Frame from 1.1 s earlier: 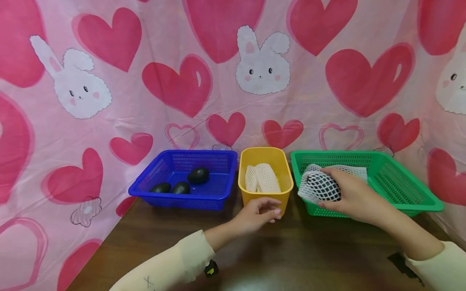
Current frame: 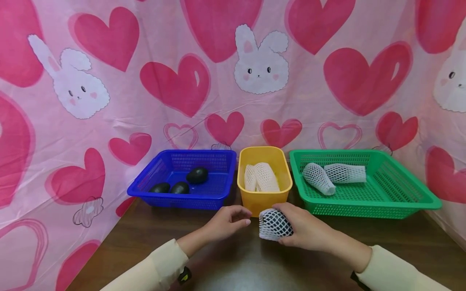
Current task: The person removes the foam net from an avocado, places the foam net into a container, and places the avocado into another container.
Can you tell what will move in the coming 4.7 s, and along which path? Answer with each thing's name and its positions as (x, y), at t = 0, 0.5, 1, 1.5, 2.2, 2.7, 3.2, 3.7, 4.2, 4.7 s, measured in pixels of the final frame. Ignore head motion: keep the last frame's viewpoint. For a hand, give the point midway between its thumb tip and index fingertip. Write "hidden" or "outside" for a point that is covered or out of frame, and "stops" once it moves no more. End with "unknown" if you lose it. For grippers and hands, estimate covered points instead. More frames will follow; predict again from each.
dark green avocado: (278, 224) (268, 231) (266, 233) (266, 233) (267, 233) (267, 233) (265, 232) (263, 232) (259, 230) (253, 229)
white foam net: (276, 225) (266, 232) (264, 234) (265, 234) (267, 233) (268, 233) (269, 232) (270, 232) stops
left hand: (251, 221) (246, 227) (248, 232) (249, 230) (250, 229) (254, 229) (258, 232) (261, 233) (259, 232) (256, 232)
right hand: (275, 226) (264, 233) (262, 236) (262, 235) (273, 233) (272, 236) (271, 236) (273, 237) (276, 239) (278, 239)

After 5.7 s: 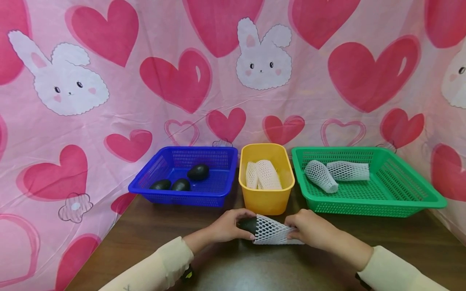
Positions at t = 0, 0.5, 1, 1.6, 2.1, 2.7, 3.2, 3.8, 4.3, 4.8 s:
dark green avocado: (253, 226) (248, 224) (245, 224) (243, 224) (243, 223) (243, 223) (241, 223) (241, 222) (241, 222) (236, 218)
white foam net: (277, 231) (289, 225) (296, 208) (278, 167) (267, 168) (262, 178) (260, 181) (259, 183) (260, 184) (263, 184)
left hand: (256, 229) (249, 225) (244, 224) (242, 224) (242, 224) (242, 224) (240, 223) (240, 223) (240, 223) (235, 218)
right hand: (287, 239) (300, 231) (309, 214) (293, 174) (279, 172) (273, 184) (271, 189) (272, 192) (273, 193) (269, 185)

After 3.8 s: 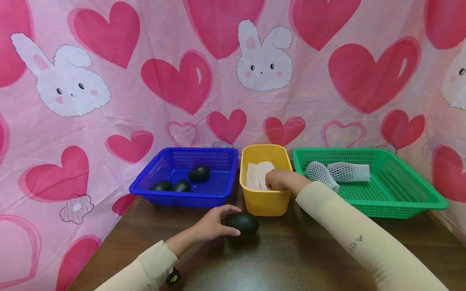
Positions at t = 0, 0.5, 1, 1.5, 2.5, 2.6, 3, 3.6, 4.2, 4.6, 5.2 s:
dark green avocado: (242, 223) (242, 223) (237, 219) (223, 204) (198, 172) (195, 172) (195, 174) (199, 179) (201, 182) stops
left hand: (241, 224) (241, 224) (236, 219) (222, 203) (195, 172) (193, 172) (193, 173) (199, 179) stops
right hand: (273, 193) (274, 194) (269, 186) (259, 175) (225, 202) (224, 204) (223, 202) (223, 197) stops

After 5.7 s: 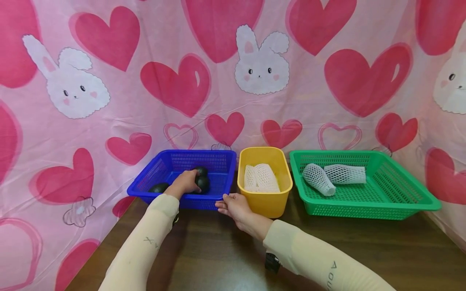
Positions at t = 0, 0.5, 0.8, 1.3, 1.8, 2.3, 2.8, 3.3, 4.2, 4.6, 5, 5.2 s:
left hand: (199, 184) (199, 183) (199, 182) (202, 180) (202, 178) (209, 177) (229, 185) (265, 201) (306, 210) (309, 203) (310, 198) (310, 198)
right hand: (222, 198) (222, 198) (222, 199) (225, 205) (233, 209) (250, 200) (277, 186) (304, 172) (322, 163) (318, 167) stops

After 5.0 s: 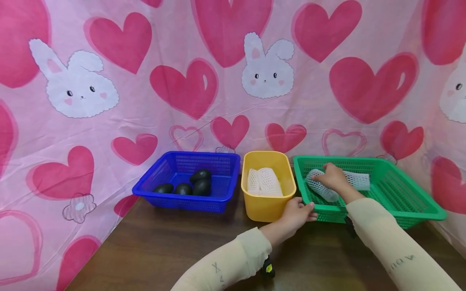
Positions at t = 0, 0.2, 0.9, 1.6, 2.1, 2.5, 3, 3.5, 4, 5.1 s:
dark green avocado: (318, 182) (318, 182) (318, 181) (318, 182) (317, 182) (317, 182) (317, 181) (320, 177) (326, 172) (300, 199)
white foam net: (322, 186) (322, 186) (321, 185) (321, 186) (320, 186) (320, 186) (321, 185) (324, 182) (331, 176) (303, 202)
left hand: (313, 203) (313, 202) (316, 205) (316, 206) (315, 205) (316, 205) (315, 205) (313, 204) (310, 212) (267, 212)
right hand: (320, 173) (321, 174) (319, 180) (319, 180) (319, 182) (320, 180) (319, 178) (322, 173) (329, 170) (301, 201)

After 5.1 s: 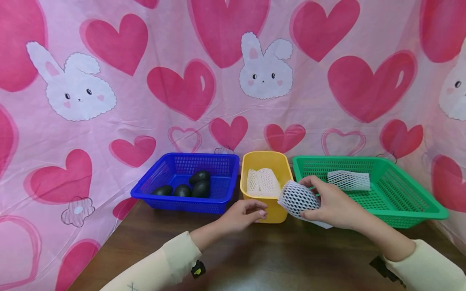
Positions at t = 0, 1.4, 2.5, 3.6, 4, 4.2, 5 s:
dark green avocado: (300, 200) (269, 242) stops
white foam net: (303, 203) (269, 243) (270, 243) (272, 243) stops
left hand: (267, 213) (247, 240) (254, 240) (258, 238) (262, 240) (263, 241) (263, 244)
right hand: (301, 202) (267, 246) (268, 245) (273, 245) stops

